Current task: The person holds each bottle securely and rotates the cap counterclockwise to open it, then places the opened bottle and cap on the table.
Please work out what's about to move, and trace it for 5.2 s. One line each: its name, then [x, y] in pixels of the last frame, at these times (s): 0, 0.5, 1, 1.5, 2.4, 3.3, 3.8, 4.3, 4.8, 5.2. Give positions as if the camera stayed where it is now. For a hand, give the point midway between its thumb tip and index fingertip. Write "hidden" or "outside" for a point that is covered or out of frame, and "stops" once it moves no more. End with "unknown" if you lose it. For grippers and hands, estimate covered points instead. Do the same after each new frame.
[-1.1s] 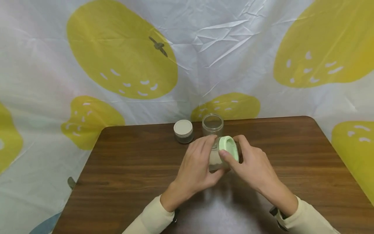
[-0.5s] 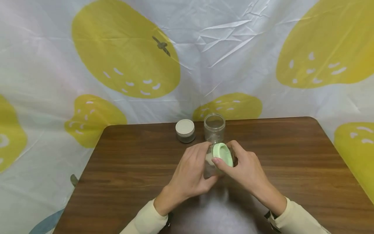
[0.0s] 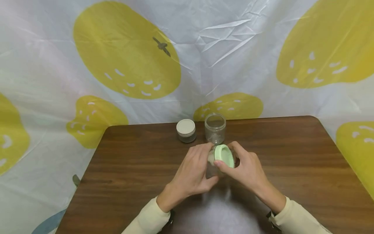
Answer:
light green lid: [224, 157] [225, 156] [225, 158] [227, 159] [229, 162] [227, 155] [229, 157] [229, 155] [231, 157] [234, 157]
left hand: [215, 158] [217, 157] [218, 158] [219, 158] [224, 161] [223, 156] stops
right hand: [221, 156] [222, 155] [221, 156] [222, 157] [226, 159] [232, 145] [226, 151] [225, 150] [226, 153] [229, 154]

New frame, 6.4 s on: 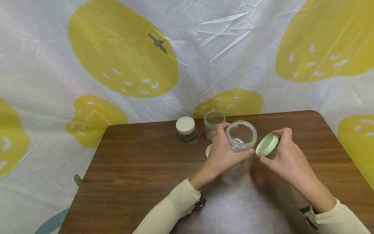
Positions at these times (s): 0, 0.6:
wide clear jar: [240, 138] [251, 128]
light green lid: [267, 144] [262, 151]
left hand: [240, 136] [250, 125]

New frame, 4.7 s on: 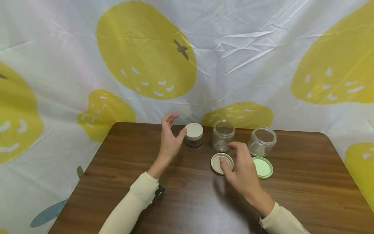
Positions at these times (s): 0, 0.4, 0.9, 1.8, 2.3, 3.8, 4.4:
small clear jar: [194, 139] [194, 139] [193, 139] [193, 139] [191, 137] [211, 177] [211, 181]
small white lid: [193, 131] [193, 131] [193, 130] [193, 131] [190, 130] [219, 171] [221, 177]
left hand: [183, 121] [188, 132] [191, 133] [189, 136] [189, 134] [217, 171] [220, 176]
right hand: [225, 149] [203, 142] [196, 132] [195, 131] [192, 132] [216, 164] [216, 169]

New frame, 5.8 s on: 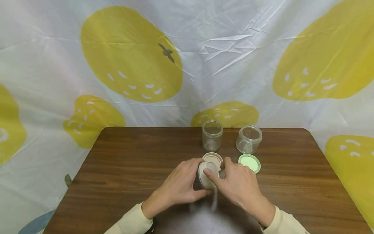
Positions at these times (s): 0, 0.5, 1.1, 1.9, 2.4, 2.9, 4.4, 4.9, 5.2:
small clear jar: [199, 179] [199, 178] [198, 177] [198, 177] [198, 177] [197, 175] [190, 163] [184, 153] [182, 146]
small white lid: [209, 175] [208, 174] [207, 172] [208, 173] [208, 173] [207, 172] [216, 166] [206, 166] [199, 165]
left hand: [209, 173] [207, 172] [205, 171] [206, 172] [207, 171] [206, 171] [194, 161] [188, 152] [186, 144]
right hand: [215, 168] [210, 170] [206, 167] [212, 159] [209, 165] [205, 165] [215, 163] [208, 164] [201, 162]

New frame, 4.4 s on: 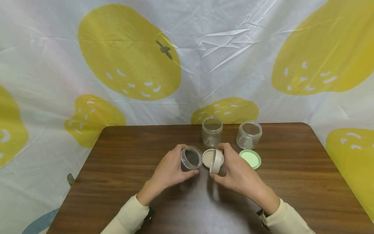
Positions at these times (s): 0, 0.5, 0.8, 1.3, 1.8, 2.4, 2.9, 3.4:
small clear jar: [191, 160] [184, 150] [182, 143] [183, 138] stops
small white lid: [216, 162] [206, 162] [199, 161] [191, 157] [187, 157] [185, 158] stops
left hand: [195, 158] [188, 149] [186, 142] [187, 137] [187, 133] stops
right hand: [215, 159] [208, 161] [201, 159] [192, 152] [188, 152] [186, 153] [186, 156] [186, 158]

